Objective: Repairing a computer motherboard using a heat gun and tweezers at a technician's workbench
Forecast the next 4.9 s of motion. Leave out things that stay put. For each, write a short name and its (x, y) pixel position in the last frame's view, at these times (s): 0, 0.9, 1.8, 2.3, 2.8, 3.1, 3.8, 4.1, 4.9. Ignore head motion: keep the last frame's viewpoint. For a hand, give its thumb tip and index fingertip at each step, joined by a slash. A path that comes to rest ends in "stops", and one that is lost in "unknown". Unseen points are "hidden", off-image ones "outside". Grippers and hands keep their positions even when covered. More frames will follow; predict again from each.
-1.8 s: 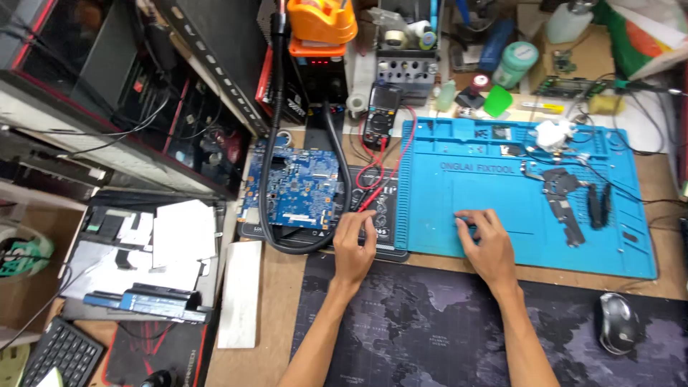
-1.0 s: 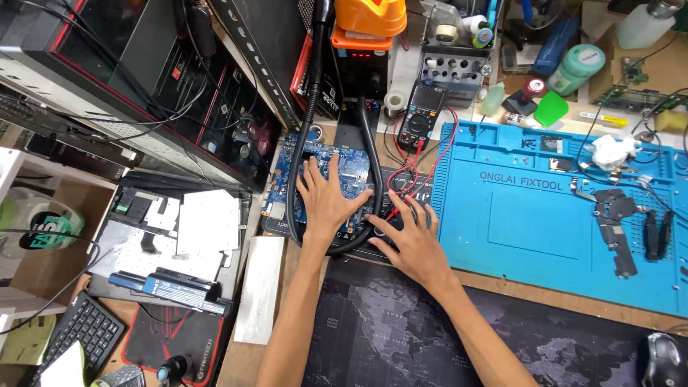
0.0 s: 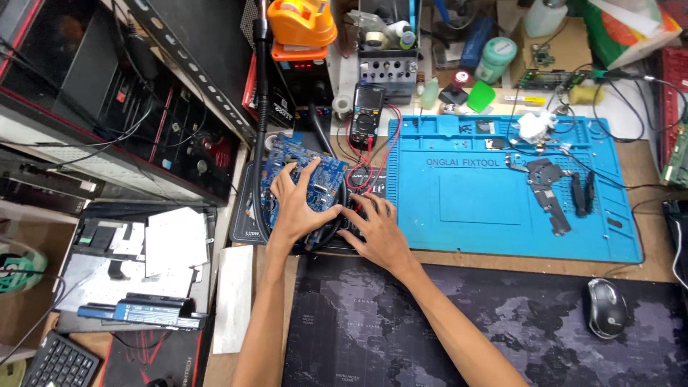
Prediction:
blue laptop motherboard: (304, 188) (351, 191) (429, 234) (421, 241) stops
small needle-tip flux bottle: (447, 108) (447, 108) (447, 108) (447, 108) (447, 108) (447, 108) (473, 108) (509, 166) (497, 192)
left hand: (342, 211)/(318, 162) (412, 224)/(375, 169) (372, 239)/(373, 223) (380, 242)/(372, 226) (385, 221)/(384, 203) (379, 199)/(383, 187) (379, 199)/(387, 191) (378, 199)/(381, 187) (382, 203)/(383, 189)
right hand: (339, 232)/(340, 210) (396, 247)/(404, 212) (484, 249)/(488, 224) (478, 246)/(475, 234) (482, 246)/(481, 232) (481, 193)/(477, 186) (481, 108)/(482, 108) (524, 140)/(523, 141) (487, 194)/(501, 176)

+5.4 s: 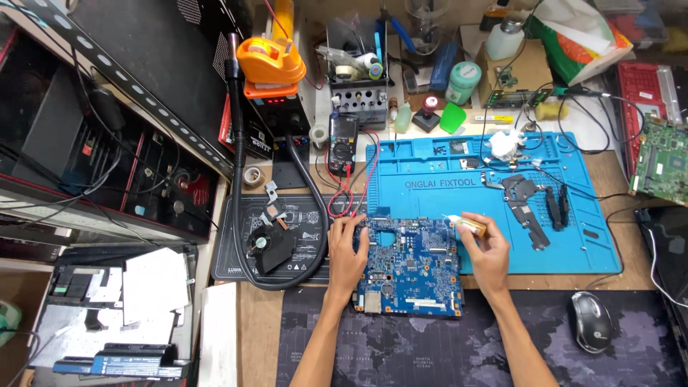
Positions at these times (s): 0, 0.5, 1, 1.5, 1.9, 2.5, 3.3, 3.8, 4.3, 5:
small needle-tip flux bottle: (468, 225) (468, 225) (459, 220) (446, 216) (439, 222) stops
right hand: (457, 228)/(460, 215) (464, 229)/(468, 214) (453, 224)/(454, 214) (439, 220)/(441, 214) (431, 225)/(433, 219) stops

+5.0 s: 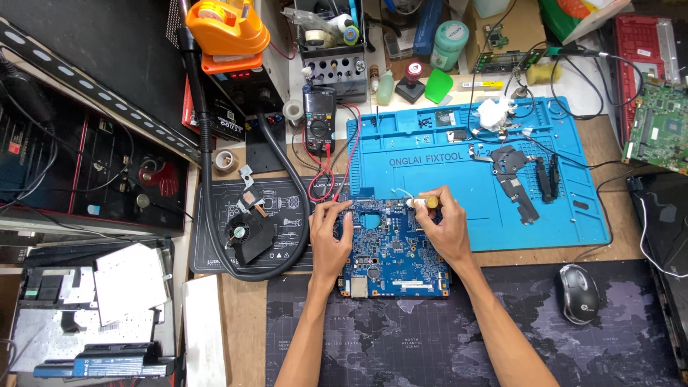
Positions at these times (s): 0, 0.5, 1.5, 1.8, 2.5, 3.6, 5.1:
small needle-tip flux bottle: (425, 202) (426, 202) (424, 203) (425, 203) (429, 195) (405, 210) (378, 239)
left hand: (348, 215)/(352, 204) (348, 215)/(353, 204) (348, 215)/(353, 204) (348, 214)/(353, 204) (346, 215)/(352, 208) (358, 226)/(361, 211) (375, 252)/(372, 230)
right hand: (419, 205)/(421, 200) (420, 204)/(422, 199) (417, 206)/(419, 201) (419, 206)/(423, 201) (424, 203)/(432, 187) (393, 221)/(394, 204) (415, 225)/(414, 219)

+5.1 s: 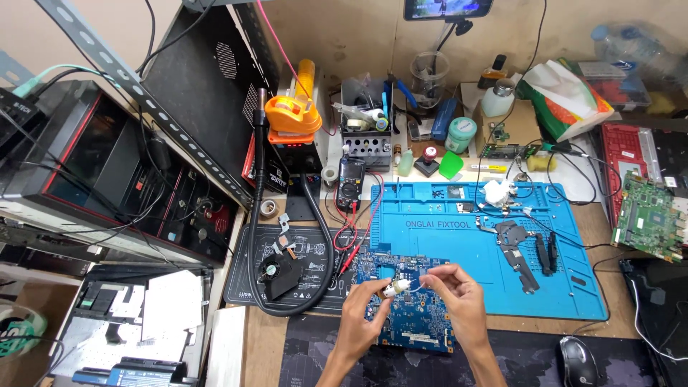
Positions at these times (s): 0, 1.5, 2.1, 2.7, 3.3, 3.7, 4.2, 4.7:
small needle-tip flux bottle: (394, 288) (391, 288) (392, 289) (393, 286) (389, 276) (428, 213) (427, 175) (423, 170)
left hand: (391, 300)/(390, 280) (385, 300)/(384, 281) (387, 300)/(386, 281) (388, 298)/(386, 280) (388, 290)/(384, 269) (361, 267)/(361, 254) stops
right hand: (427, 279)/(426, 274) (413, 280)/(407, 277) (415, 282)/(408, 278) (412, 279)/(405, 275) (390, 282)/(386, 270) (424, 215)/(428, 208) (422, 177)/(426, 170) (419, 180)/(423, 167)

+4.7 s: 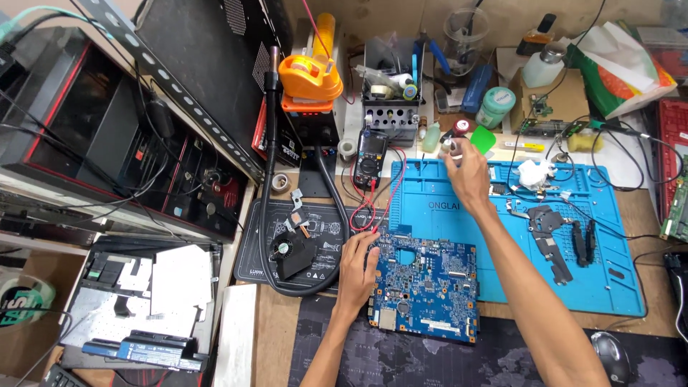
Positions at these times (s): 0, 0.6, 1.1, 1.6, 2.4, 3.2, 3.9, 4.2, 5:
black heat gun with hose: (272, 92) (272, 92) (265, 98) (272, 92) (309, 180) (419, 273) (512, 264) (502, 269) (384, 277)
left hand: (375, 248)/(381, 236) (322, 242)/(334, 233) (283, 159)/(269, 143) (279, 129)/(260, 114) (285, 203)/(267, 187) (369, 268)/(385, 255) (304, 273)/(307, 258) (311, 268)/(303, 252) (390, 272)/(394, 256)
right hand: (443, 158)/(448, 144) (347, 293)/(344, 281) (303, 322)/(309, 284) (303, 324)/(309, 288) (309, 326)/(312, 303) (409, 287)/(409, 256) (492, 263)/(510, 244) (495, 262)/(505, 250) (395, 280)/(385, 264)

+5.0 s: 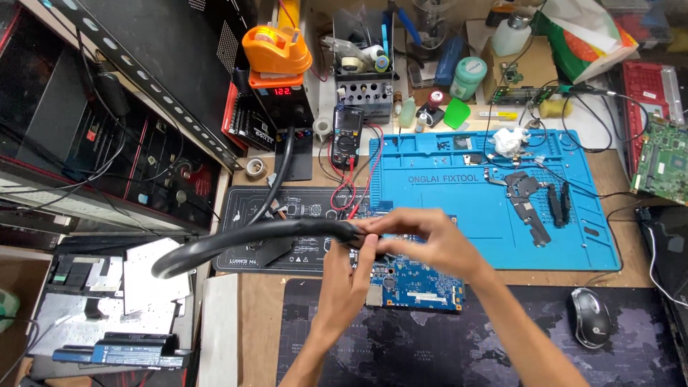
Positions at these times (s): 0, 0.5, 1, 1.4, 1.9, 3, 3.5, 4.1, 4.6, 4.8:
black heat gun with hose: (365, 242) (334, 240) (336, 241) (345, 238) (376, 220) (394, 192) (390, 192) (388, 196) stops
thin dark tweezers: hidden hidden hidden (462, 139) (480, 179) (471, 150) (470, 152) (469, 152) (475, 152) (477, 166)
left hand: (371, 239)/(376, 224) (343, 235)/(343, 233) (346, 234)/(347, 233) (354, 232)/(352, 229) (388, 216)/(382, 212) (407, 187)/(404, 187) (405, 187)/(401, 187) (402, 191)/(399, 190) (400, 193)/(398, 190) (397, 193)/(395, 192)
right hand: (378, 247)/(367, 233) (385, 111)/(383, 95) (380, 94)/(382, 91) (449, 126)/(453, 124) (474, 187)/(479, 181) (460, 153)/(463, 145) (459, 154)/(462, 147) (459, 154)/(461, 148) (464, 154)/(468, 148) (459, 171)/(462, 164)

